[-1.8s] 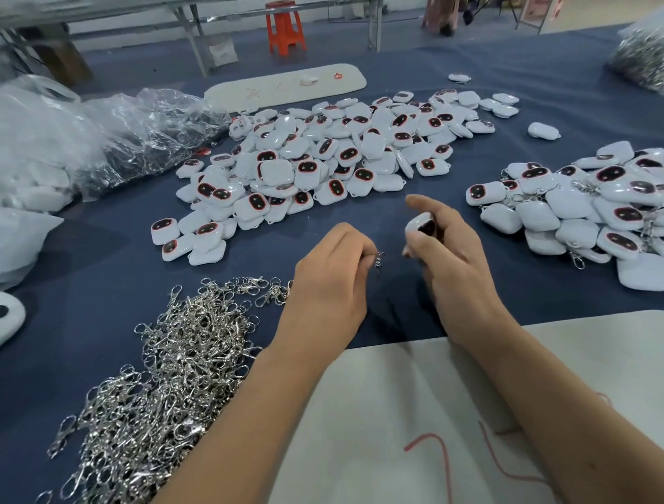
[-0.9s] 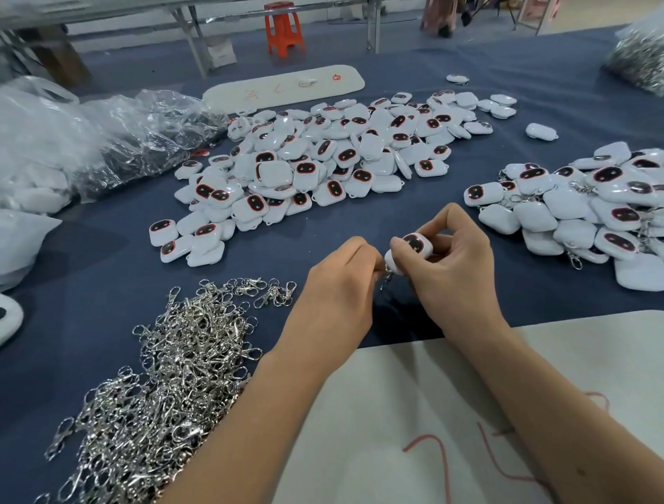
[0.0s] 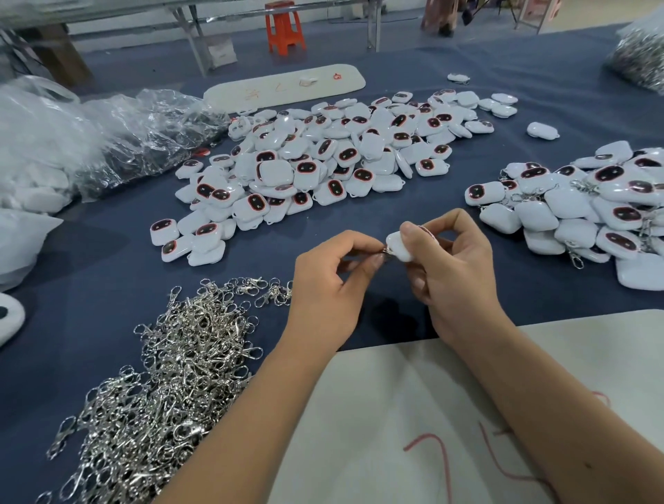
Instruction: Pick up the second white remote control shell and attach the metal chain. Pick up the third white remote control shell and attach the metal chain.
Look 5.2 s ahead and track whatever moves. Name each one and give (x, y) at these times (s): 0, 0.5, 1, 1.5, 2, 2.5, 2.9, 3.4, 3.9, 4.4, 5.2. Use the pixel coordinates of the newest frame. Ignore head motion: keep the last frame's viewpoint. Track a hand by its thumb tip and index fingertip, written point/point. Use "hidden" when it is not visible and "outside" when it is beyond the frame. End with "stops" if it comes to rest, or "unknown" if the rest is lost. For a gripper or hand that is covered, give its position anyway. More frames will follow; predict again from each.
white remote shell: (405, 245) (400, 249) (388, 235) (387, 241) (390, 232) (391, 235) (385, 242) (384, 236) (390, 236) (425, 232) (484, 226)
metal clasp chain: (382, 251) (372, 263) (356, 255) (357, 244) (367, 255) (359, 242) (357, 246) (353, 252) (362, 250) (396, 241) (456, 226)
white remote shell: (206, 255) (206, 255) (206, 255) (206, 255) (206, 255) (206, 255) (206, 255) (206, 255) (206, 255) (206, 255) (283, 249)
white remote shell: (206, 236) (206, 236) (206, 236) (206, 236) (206, 236) (206, 236) (206, 236) (206, 236) (206, 236) (206, 236) (236, 227)
white remote shell: (177, 247) (177, 247) (177, 247) (177, 247) (177, 247) (177, 247) (177, 247) (177, 247) (177, 247) (177, 247) (203, 238)
left hand: (378, 255)/(387, 252) (351, 264)/(359, 269) (358, 244)/(355, 239) (349, 246)/(354, 247) (355, 246)/(361, 241) (353, 245)/(358, 243) (349, 258)/(359, 258) (354, 248)/(351, 241) (358, 251)/(363, 250) (357, 253)/(368, 238) (288, 246)/(246, 221)
right hand: (406, 223)/(429, 238) (373, 240)/(395, 246) (378, 246)/(376, 227) (376, 245)/(381, 234) (385, 240)/(379, 221) (386, 240)/(380, 225) (379, 245)/(374, 233) (384, 240)/(374, 229) (387, 233)/(381, 229) (456, 214)/(539, 166) (353, 277)/(348, 231)

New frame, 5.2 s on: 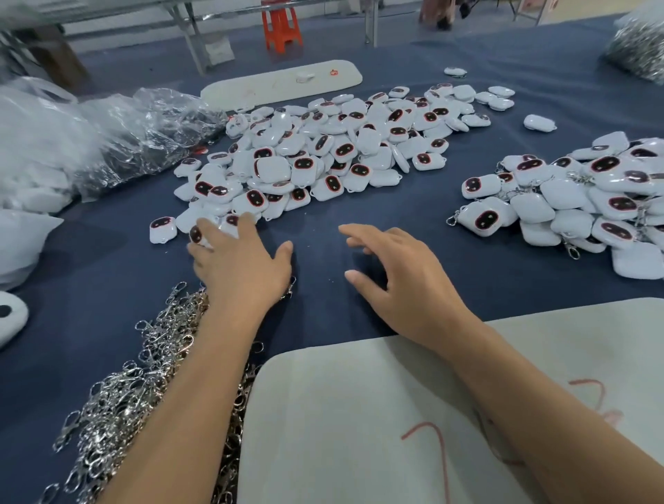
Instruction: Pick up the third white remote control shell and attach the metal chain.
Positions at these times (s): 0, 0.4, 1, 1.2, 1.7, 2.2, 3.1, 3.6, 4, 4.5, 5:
white remote shell: (281, 244) (321, 240) (255, 224) (250, 223) (336, 228) (395, 238) (411, 243) (408, 246) (393, 253) (403, 246) (401, 250)
metal clasp chain: hidden hidden hidden (283, 297) (337, 285) (347, 271) (365, 247) (362, 246) (354, 254) (363, 254) (364, 254)
white remote shell: (234, 223) (333, 220) (343, 222) stops
white remote shell: (201, 235) (289, 216) stops
left hand: (286, 242)/(244, 218) (317, 254)/(328, 228) (261, 219)/(253, 232) (251, 221)/(250, 228) (348, 236)/(341, 214) (349, 277)/(336, 274) (353, 267)/(356, 257) (349, 257)/(343, 241) (347, 256)/(345, 244) (351, 252)/(357, 254) (355, 254)/(359, 258)
right hand: (351, 271)/(345, 225) (356, 271)/(349, 242) (293, 303)/(267, 282) (297, 288)/(298, 292) (366, 239)/(357, 232) (397, 219)/(398, 229) (377, 235)/(378, 246) (376, 237)/(377, 247) (358, 253)/(357, 254) (373, 247)/(366, 249) (372, 250)/(363, 250)

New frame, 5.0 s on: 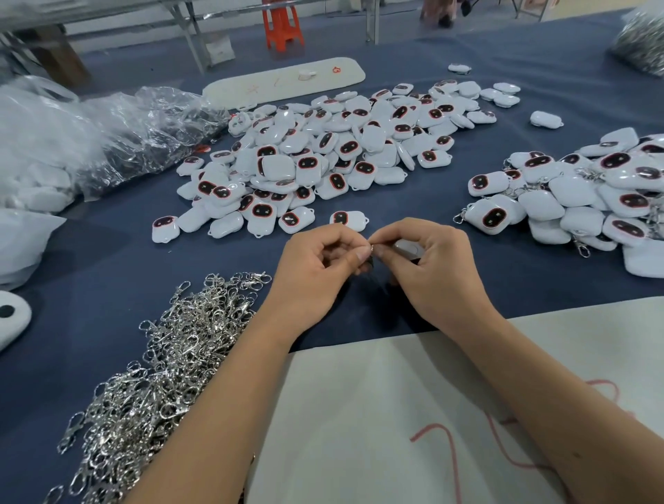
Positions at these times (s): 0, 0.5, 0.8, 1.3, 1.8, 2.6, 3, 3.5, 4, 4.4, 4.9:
white remote shell: (410, 248) (416, 247) (422, 244) (414, 234) (399, 244) (395, 258) (399, 250) (401, 247) (397, 247) (396, 239) (387, 234)
metal clasp chain: (370, 253) (373, 252) (376, 248) (370, 246) (371, 262) (371, 270) (377, 251) (379, 249) (375, 260) (372, 246) (362, 239)
left hand: (362, 253)/(366, 256) (359, 242)/(367, 248) (365, 236)/(371, 242) (356, 238)/(360, 246) (358, 249)/(361, 258) (357, 262)/(364, 265) (363, 251)/(367, 254) (367, 246)/(377, 241) (366, 253)/(369, 252) (362, 251)/(361, 247) (347, 242)/(358, 239)
right hand: (379, 248)/(369, 248) (386, 240)/(379, 241) (386, 238)/(381, 240) (396, 240)/(404, 217) (398, 223)/(384, 233) (388, 242)/(377, 254) (393, 235)/(382, 243) (396, 230)/(390, 241) (389, 224)/(390, 237) (393, 218)/(395, 227) (386, 230)/(382, 219)

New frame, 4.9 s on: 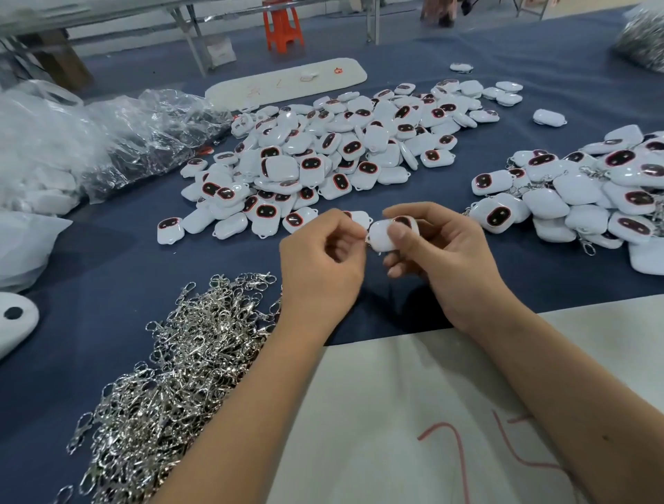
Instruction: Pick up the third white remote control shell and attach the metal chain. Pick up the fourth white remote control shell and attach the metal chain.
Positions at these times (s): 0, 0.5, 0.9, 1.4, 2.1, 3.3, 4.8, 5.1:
white remote shell: (392, 234) (386, 230) (390, 233) (389, 223) (383, 229) (429, 208) (533, 187) (533, 187)
metal clasp chain: (366, 239) (359, 226) (360, 225) (361, 225) (340, 226) (392, 219) hidden hidden
white remote shell: (355, 219) (355, 219) (355, 219) (355, 219) (355, 219) (355, 219) (355, 219) (362, 236)
metal clasp chain: hidden hidden hidden hidden hidden hidden (317, 320) (342, 295)
metal clasp chain: hidden hidden hidden hidden hidden hidden (307, 326) (345, 326)
left hand: (352, 241)/(363, 238) (351, 233)/(353, 223) (348, 236)/(360, 234) (358, 238)/(360, 223) (354, 232)/(350, 225) (347, 232)/(350, 231) (313, 253)/(352, 221) (345, 264)/(377, 243)
right hand: (391, 229)/(386, 219) (378, 242)/(381, 219) (382, 240)/(384, 225) (393, 231)/(386, 210) (381, 236)/(377, 218) (422, 206)/(429, 200) (330, 310)/(323, 315) (351, 279)/(346, 280)

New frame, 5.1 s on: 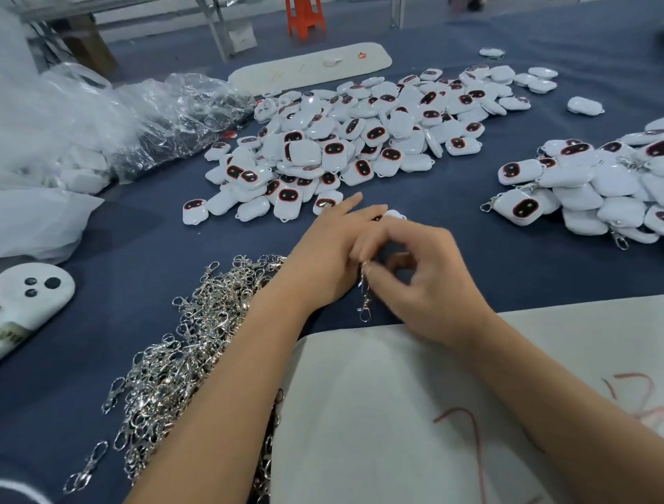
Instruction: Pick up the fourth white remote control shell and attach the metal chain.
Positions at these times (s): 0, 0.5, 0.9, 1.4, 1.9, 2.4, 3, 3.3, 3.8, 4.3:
white remote shell: (389, 217) (364, 227) (391, 220) (469, 216) (462, 222) (454, 230) (459, 225) (455, 228) (453, 232) (442, 234)
metal clasp chain: (363, 279) (394, 258) (415, 244) (426, 241) (393, 226) (400, 232) (404, 222) (395, 228) (397, 231) (391, 238)
bunch of metal clasps: hidden (259, 275) (259, 275) (259, 275) (259, 275) (259, 275) (259, 275) (259, 275) (283, 274) (307, 274)
left hand: (365, 250)/(398, 230) (366, 232)/(371, 218) (384, 222)/(371, 215) (408, 262)/(423, 240) (379, 239)/(386, 228) (387, 241)/(396, 226) (391, 229)/(391, 233) (392, 237)/(393, 233) (345, 239)/(323, 239) (300, 310)/(295, 252)
right hand: (372, 263)/(368, 263) (412, 221)/(409, 222) (409, 213)/(402, 215) (469, 201)/(476, 217) (427, 205)/(434, 214) (405, 223)/(406, 237) (417, 216)/(415, 226) (408, 218)/(408, 230) (408, 219)/(409, 233) (401, 226)/(402, 239)

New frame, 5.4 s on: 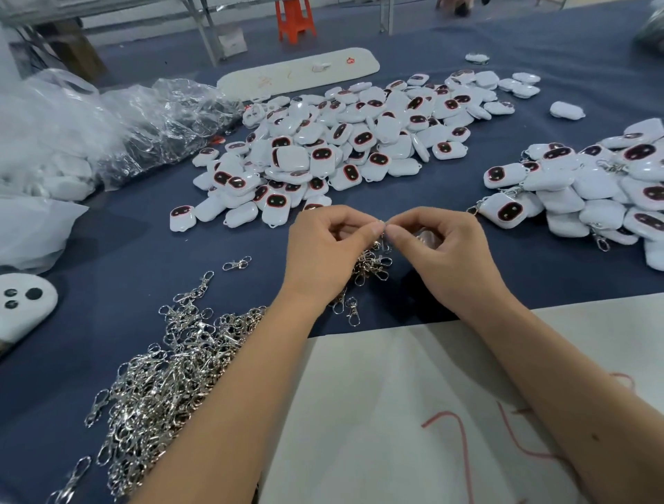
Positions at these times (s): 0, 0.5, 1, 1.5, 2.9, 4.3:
white remote shell: (426, 239) (425, 237) (426, 238) (425, 240) (437, 235) (420, 225)
left hand: (379, 227)/(381, 229) (377, 236)/(382, 229) (376, 235)/(379, 239) (372, 235)/(374, 240) (376, 225)/(384, 231) (367, 235)/(374, 243)
right hand: (389, 229)/(386, 233) (389, 230)/(389, 232) (388, 234)/(386, 235) (383, 239)/(383, 240) (395, 230)/(393, 230) (412, 209)/(405, 217)

